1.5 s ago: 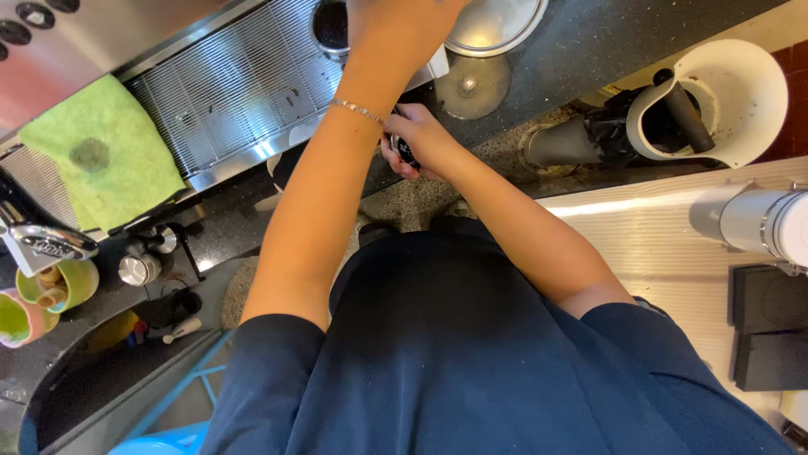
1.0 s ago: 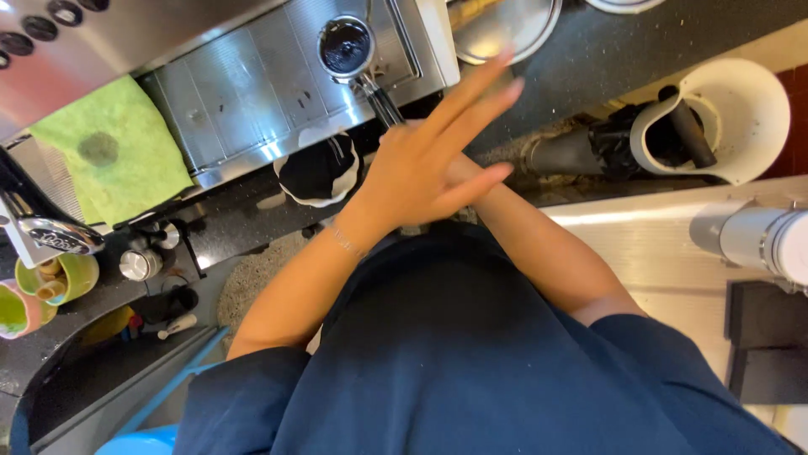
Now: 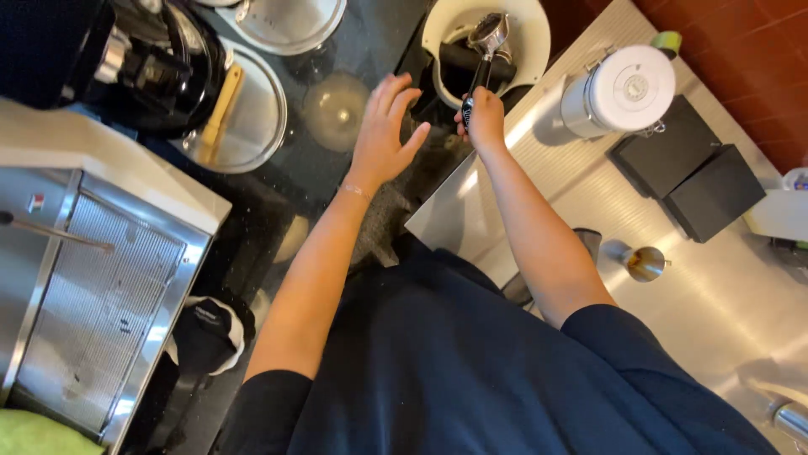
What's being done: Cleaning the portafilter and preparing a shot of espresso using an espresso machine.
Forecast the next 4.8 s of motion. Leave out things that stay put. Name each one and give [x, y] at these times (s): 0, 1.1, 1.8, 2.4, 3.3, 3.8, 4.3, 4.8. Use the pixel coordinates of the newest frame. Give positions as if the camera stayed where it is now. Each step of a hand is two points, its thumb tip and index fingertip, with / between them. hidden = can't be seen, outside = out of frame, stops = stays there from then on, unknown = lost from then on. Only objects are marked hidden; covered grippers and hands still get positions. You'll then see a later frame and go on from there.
steel portafilter with black handle: [485, 61] [501, 60] [493, 43] [485, 36] [212, 215] [157, 236] [183, 169] [372, 80]
wooden-handled cleaning brush: [221, 111] [221, 111] [221, 111] [221, 111] [221, 111] [277, 68] [349, 12] [494, 62]
left hand: [425, 126]/[415, 91] [422, 100]/[426, 45] [423, 99]/[425, 42] [410, 88]/[394, 52] [236, 240]/[258, 237] [173, 266]/[193, 253] [206, 209]/[219, 198] [372, 126]/[356, 111]
right hand: [477, 86]/[465, 97] [475, 86]/[483, 88] [468, 84]/[479, 85] [454, 67]/[454, 73] [267, 152]/[258, 154] [217, 105]/[205, 91] [328, 33]/[324, 14] [525, 55]/[501, 58]

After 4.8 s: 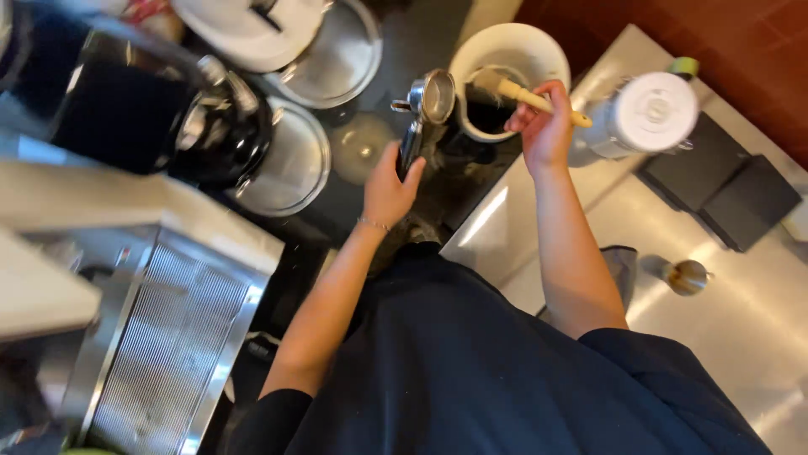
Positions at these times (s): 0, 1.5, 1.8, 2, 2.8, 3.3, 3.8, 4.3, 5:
steel portafilter with black handle: [420, 123] [484, 75] [487, 89] [484, 92] [483, 95] [487, 104] [478, 103] [453, 121] [466, 114]
wooden-handled cleaning brush: [526, 97] [536, 100] [525, 104] [518, 115] [559, 112] [557, 100] [541, 126] [607, 111] [525, 128]
left hand: [422, 164]/[406, 151] [478, 110]/[467, 113] [472, 118]/[455, 111] [470, 122]/[460, 108] [472, 125]/[467, 110] [475, 126]/[478, 111] [469, 124]/[463, 103] [443, 134]/[457, 137] [456, 136]/[454, 123]
right hand: [562, 89]/[537, 93] [543, 110]/[543, 111] [534, 105]/[540, 107] [530, 106]/[537, 109] [569, 105]/[568, 113] [573, 80]/[570, 100] [548, 112]/[551, 120] [634, 105]/[626, 103] [547, 114]/[549, 120]

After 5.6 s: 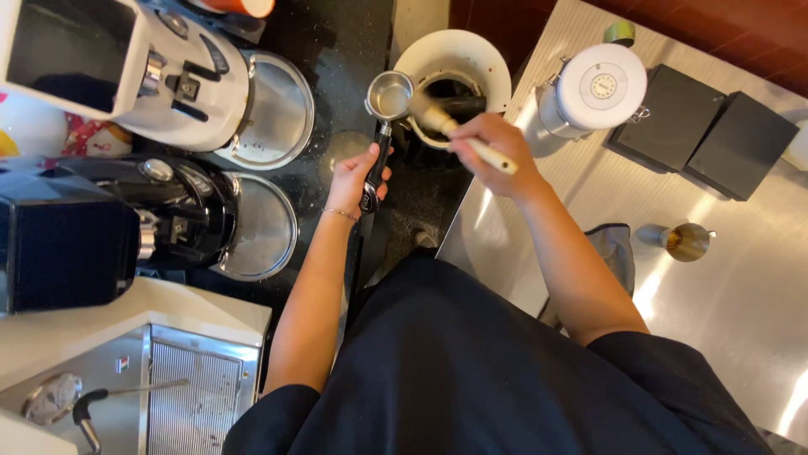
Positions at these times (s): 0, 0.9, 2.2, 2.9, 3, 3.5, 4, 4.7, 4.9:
steel portafilter with black handle: [385, 128] [370, 161] [221, 219] [228, 218] [227, 219] [229, 212] [252, 218] [282, 224] [282, 224]
wooden-handled cleaning brush: [465, 138] [480, 98] [189, 226] [265, 203] [262, 207] [236, 232] stops
left hand: [373, 144]/[390, 152] [372, 186]/[385, 186] [251, 217]/[263, 220] [255, 216]/[264, 219] [254, 217]/[264, 219] [254, 208]/[255, 212] [287, 345]/[291, 322] outside outside
right hand: [463, 126]/[464, 126] [501, 89]/[489, 90] [172, 219]/[161, 227] [268, 174]/[273, 191] [267, 185]/[277, 202] [290, 189]/[296, 199] [282, 266]/[308, 266] outside outside

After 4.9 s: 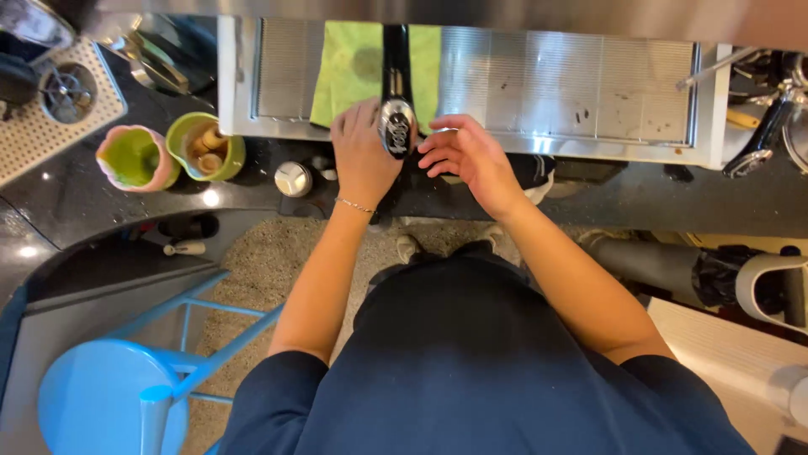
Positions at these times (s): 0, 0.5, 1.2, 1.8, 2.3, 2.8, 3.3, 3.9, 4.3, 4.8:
steel portafilter with black handle: [396, 63] [403, 91] [431, 118] [682, 242] [806, 370] [773, 359] [772, 355] [799, 362] outside [797, 362]
left hand: [403, 132]/[380, 107] [311, 159]/[299, 143] [410, 136]/[342, 57] [556, 301]/[570, 294] [774, 383]/[783, 377] outside outside outside outside outside
right hand: [457, 135]/[433, 127] [380, 94]/[377, 118] [408, 152]/[411, 158] [648, 267]/[628, 267] [770, 356]/[762, 360] [752, 350]/[749, 358] [747, 348]/[756, 361] [769, 352]/[770, 359] [783, 359]/[794, 375] [771, 352]/[764, 357]

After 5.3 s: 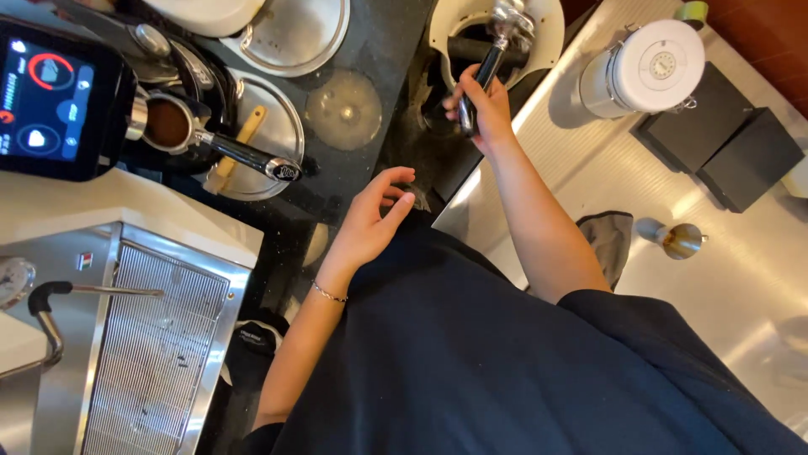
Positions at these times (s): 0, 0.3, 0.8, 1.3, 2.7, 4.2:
steel portafilter with black handle: [496, 53] [485, 84] [381, 116] [236, 312] outside outside
left hand: [413, 199]/[411, 172] [410, 200]/[409, 177] [368, 232]/[359, 204] outside outside outside
right hand: [466, 76]/[467, 76] [462, 108]/[461, 115] [382, 156]/[379, 151] [258, 337]/[257, 330] outside outside

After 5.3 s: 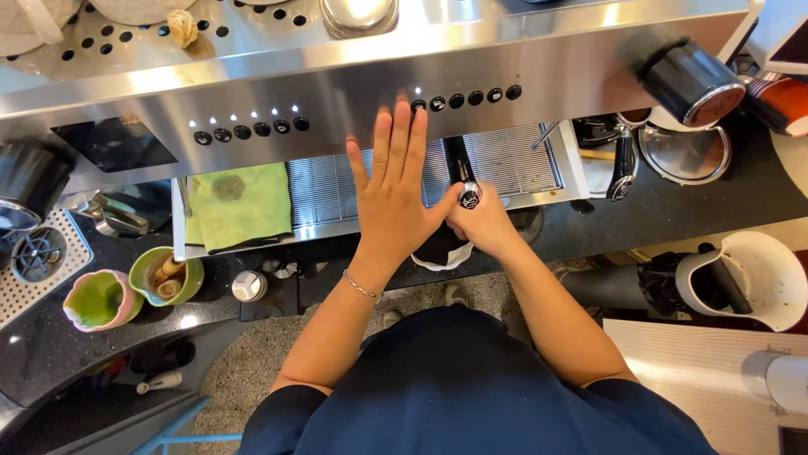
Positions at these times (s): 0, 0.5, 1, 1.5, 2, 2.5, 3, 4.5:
steel portafilter with black handle: [454, 149] [457, 150] [456, 150] [459, 149] [491, 160] [516, 169] [514, 179] [700, 307]
left hand: [459, 186]/[416, 116] [463, 186]/[417, 118] [467, 189]/[417, 119] [466, 190]/[417, 116] [466, 199]/[417, 128] [476, 193]/[419, 124] [471, 188]/[413, 117] [710, 339]/[714, 324]
right hand: [441, 203]/[454, 211] [444, 204]/[456, 209] [444, 207]/[455, 211] [461, 163]/[453, 178] [407, 188]/[407, 199] [511, 213]/[509, 219] [507, 222]/[503, 226] [680, 307]/[696, 319]

